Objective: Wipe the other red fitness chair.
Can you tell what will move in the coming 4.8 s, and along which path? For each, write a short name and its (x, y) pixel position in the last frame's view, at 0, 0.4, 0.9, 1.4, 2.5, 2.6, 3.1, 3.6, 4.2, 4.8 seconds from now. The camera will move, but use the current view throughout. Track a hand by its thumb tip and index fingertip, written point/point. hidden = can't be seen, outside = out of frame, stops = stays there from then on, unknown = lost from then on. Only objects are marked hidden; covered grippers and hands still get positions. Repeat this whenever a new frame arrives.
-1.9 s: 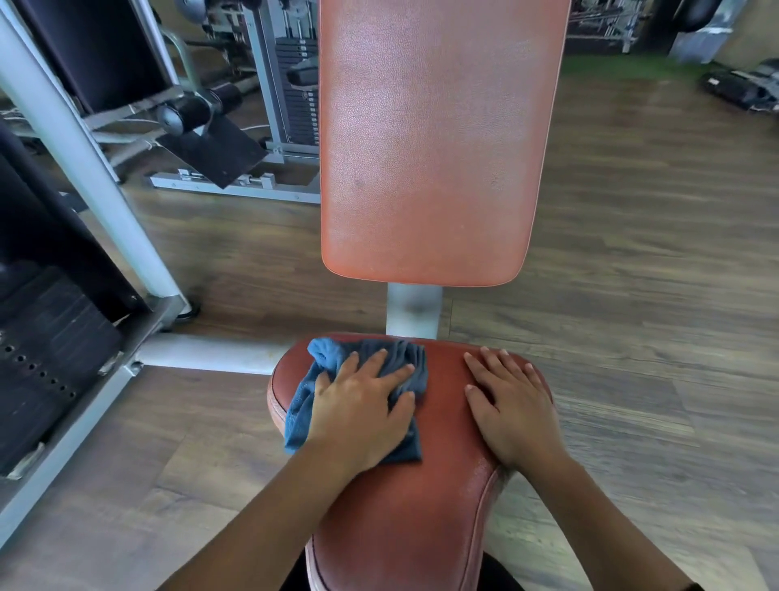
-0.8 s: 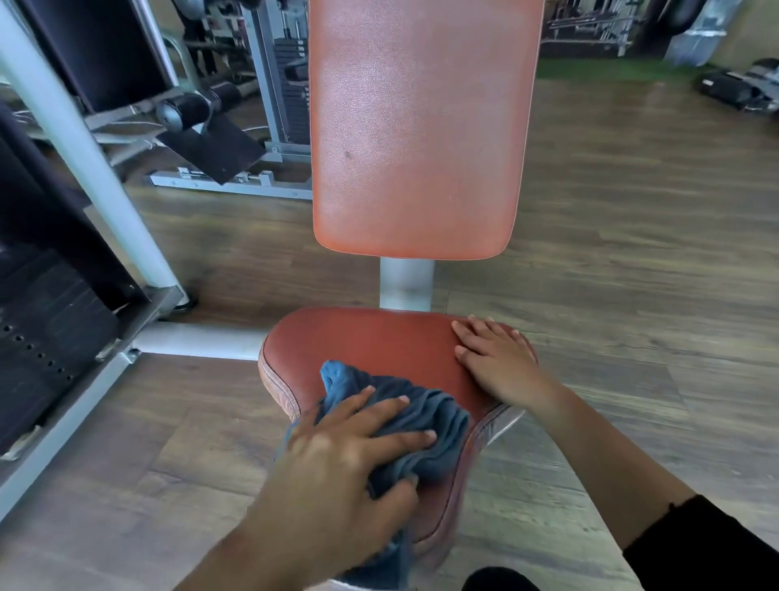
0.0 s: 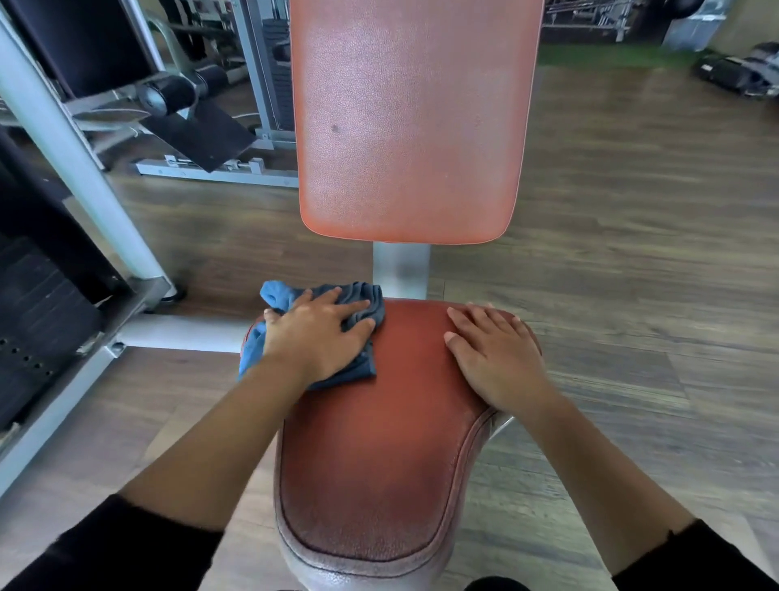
blue towel: (316, 333) (312, 338) (324, 345) (312, 345) (331, 327) (352, 329) (355, 321) (301, 307) (390, 292) (486, 322)
left hand: (373, 319)/(370, 297) (345, 334)/(357, 321) (355, 352)/(372, 338) (342, 348)/(356, 334) (381, 319)/(375, 312) (403, 326)/(399, 314) (400, 313)/(397, 309) (336, 294)/(332, 296) (342, 260)/(350, 257) (309, 303)/(309, 294)
right hand: (449, 330)/(448, 301) (446, 328)/(447, 299) (433, 325)/(445, 301) (440, 330)/(454, 307) (441, 346)/(459, 325) (443, 343)/(458, 322) (456, 338)/(475, 319) (461, 340)/(483, 318) (431, 270)/(451, 252) (467, 302)/(479, 294)

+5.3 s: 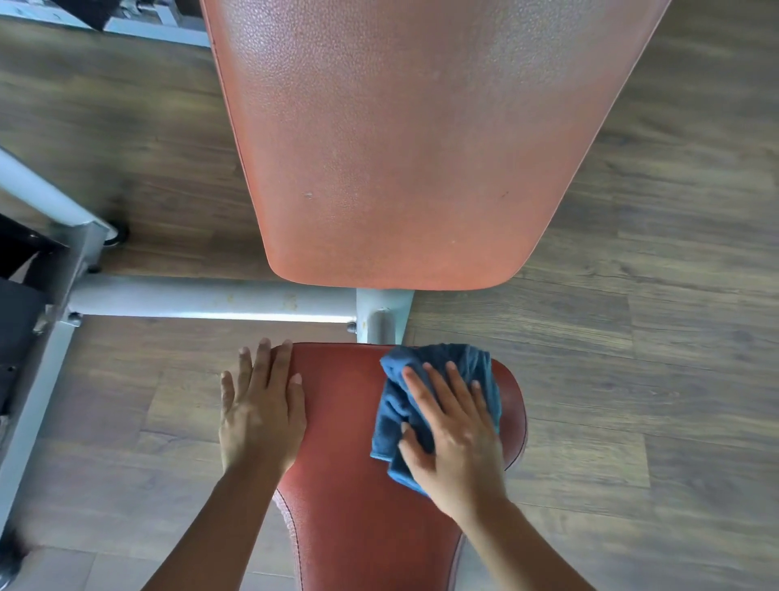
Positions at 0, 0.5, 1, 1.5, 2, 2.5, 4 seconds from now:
blue towel: (433, 414) (403, 442) (432, 442) (413, 472) (413, 453) (349, 406) (343, 433)
left hand: (296, 376)/(284, 346) (299, 406)/(279, 367) (307, 427)/(285, 386) (307, 430)/(284, 386) (436, 432)/(414, 382) (380, 384)/(361, 360) (374, 439)/(377, 398)
right hand: (407, 426)/(411, 369) (367, 463)/(362, 403) (384, 442)/(397, 388) (365, 478)/(372, 413) (496, 422)/(495, 375) (479, 425)/(481, 380) (439, 408)/(445, 368)

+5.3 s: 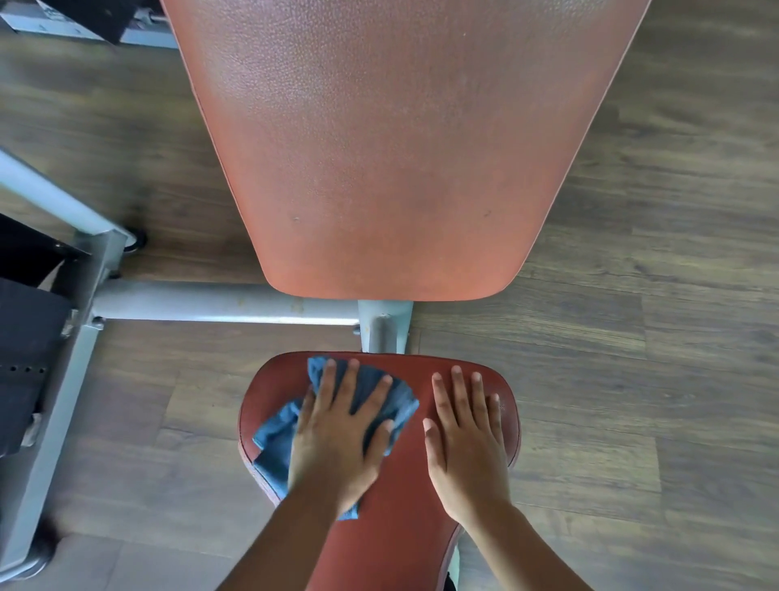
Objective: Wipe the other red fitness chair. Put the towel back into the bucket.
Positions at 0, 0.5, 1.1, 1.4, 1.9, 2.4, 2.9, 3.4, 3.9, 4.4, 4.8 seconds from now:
blue towel: (335, 433) (349, 442) (364, 453) (360, 457) (376, 534) hidden hidden hidden hidden outside outside
left hand: (384, 419)/(381, 380) (388, 419)/(383, 388) (337, 419)/(318, 455) (342, 415)/(318, 441) (331, 473)/(317, 492) unknown
right hand: (432, 418)/(439, 378) (433, 417)/(439, 376) (370, 426)/(403, 443) (386, 428)/(387, 426) (432, 507)/(419, 457) unknown

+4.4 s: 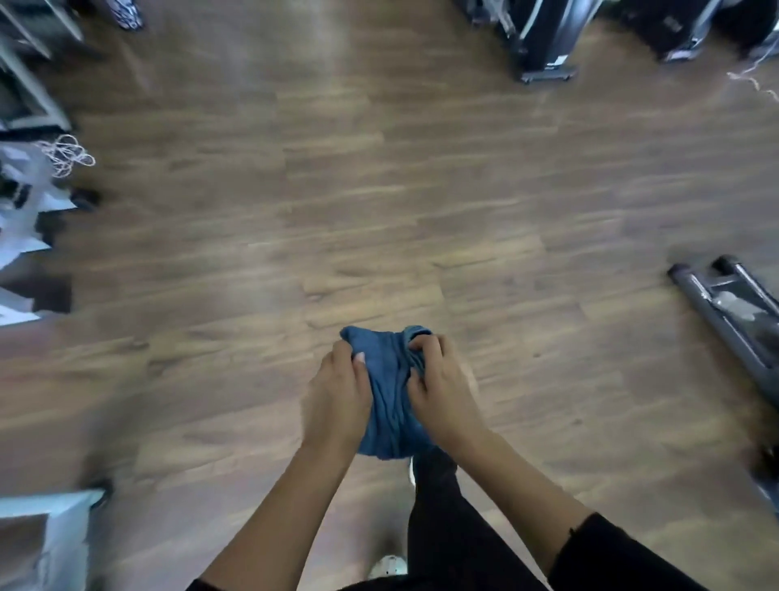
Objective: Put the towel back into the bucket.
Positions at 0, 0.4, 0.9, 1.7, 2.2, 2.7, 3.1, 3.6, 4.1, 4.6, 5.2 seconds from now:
blue towel: (388, 390) (349, 173) (265, 44) outside outside outside outside outside outside stops
left hand: (355, 356)/(348, 367) (319, 152)/(315, 166) (240, 28)/(237, 39) outside outside outside outside outside outside outside outside
right hand: (420, 370)/(412, 350) (366, 158)/(356, 146) (277, 33)/(268, 25) outside outside outside outside outside outside outside outside

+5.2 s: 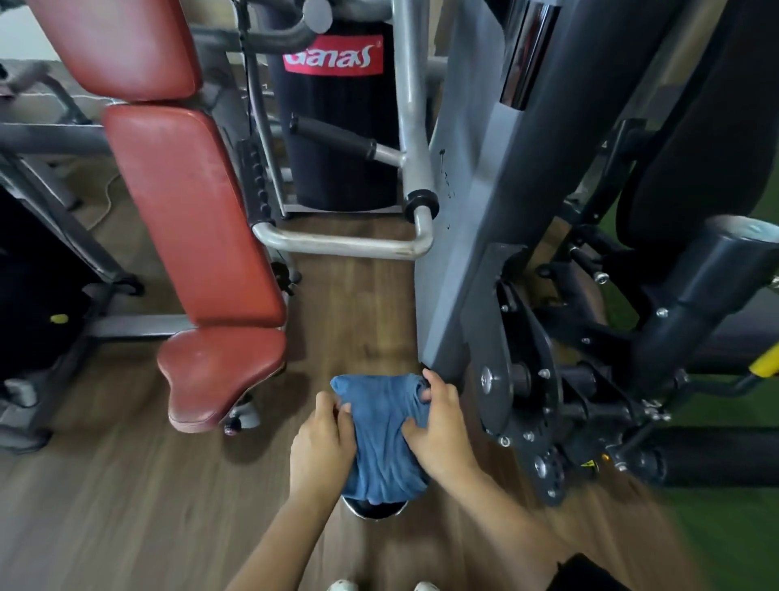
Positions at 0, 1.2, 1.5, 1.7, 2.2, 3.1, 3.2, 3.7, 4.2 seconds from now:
blue towel: (382, 436) (368, 453) (358, 462) (356, 467) (347, 455) (369, 471) (373, 463) (363, 451) (382, 483)
left hand: (344, 403)/(340, 412) (362, 424)/(364, 397) (350, 431)/(372, 421) (343, 432)/(369, 425) (305, 445)/(334, 411) (366, 456)/(370, 438) (359, 462)/(361, 451) (337, 440)/(332, 433) (341, 493)/(337, 483)
right hand: (408, 419)/(425, 369) (421, 404)/(411, 371) (413, 409)/(351, 372) (383, 426)/(358, 428) (420, 416)/(400, 411) (409, 474)/(408, 453) (414, 459)/(412, 448) (410, 436)/(402, 429) (425, 487)/(417, 477)

